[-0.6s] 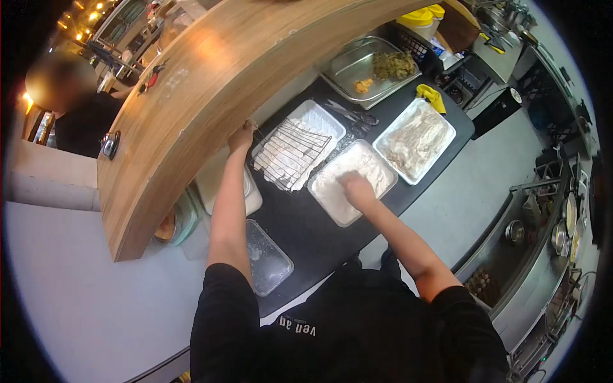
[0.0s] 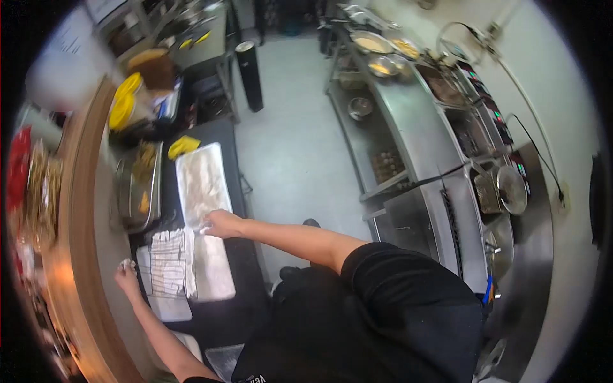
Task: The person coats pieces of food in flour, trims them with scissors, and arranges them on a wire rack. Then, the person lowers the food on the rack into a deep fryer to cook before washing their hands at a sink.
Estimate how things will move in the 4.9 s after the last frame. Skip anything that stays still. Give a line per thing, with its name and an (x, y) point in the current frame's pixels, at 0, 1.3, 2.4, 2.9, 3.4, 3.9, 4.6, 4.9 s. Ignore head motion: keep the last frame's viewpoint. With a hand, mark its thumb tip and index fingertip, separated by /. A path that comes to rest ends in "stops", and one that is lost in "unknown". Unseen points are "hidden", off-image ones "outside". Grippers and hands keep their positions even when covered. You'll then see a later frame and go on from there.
wire rack with floured food strips: (171, 262) (475, 100) (468, 53) (469, 129) (459, 141) stops
wire fryer basket with black handle: (442, 88) (442, 88) (495, 111) (525, 148) (514, 137) (487, 124) (467, 130) (467, 128)
left hand: (126, 263)/(128, 262) (482, 59)/(476, 57) (468, 20)/(464, 21) (476, 93)/(474, 94) (467, 110)/(466, 112) (468, 103)/(467, 103) (457, 78)/(457, 77) (456, 77)/(455, 77)
right hand: (209, 233)/(205, 224) (437, 118)/(432, 116) (499, 87)/(494, 89) (528, 130)/(521, 127) (510, 121)/(503, 121) (476, 107)/(470, 108) (456, 114)/(451, 113) (467, 116)/(452, 114)

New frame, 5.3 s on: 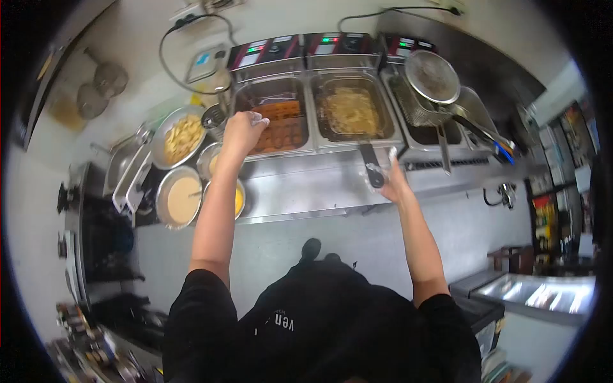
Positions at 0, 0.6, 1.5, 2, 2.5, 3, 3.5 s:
left hand: (263, 119)/(256, 118) (118, 223)/(116, 223) (83, 209)/(84, 208) (106, 161)/(104, 156) (110, 149)/(111, 147) (114, 158)/(118, 157) (114, 160)/(118, 158)
right hand: (396, 148)/(365, 168) (226, 182)/(218, 207) (102, 186)/(98, 188) (108, 162)/(107, 162) (111, 159)/(109, 158) (113, 156)/(114, 157) (120, 157)/(123, 159)

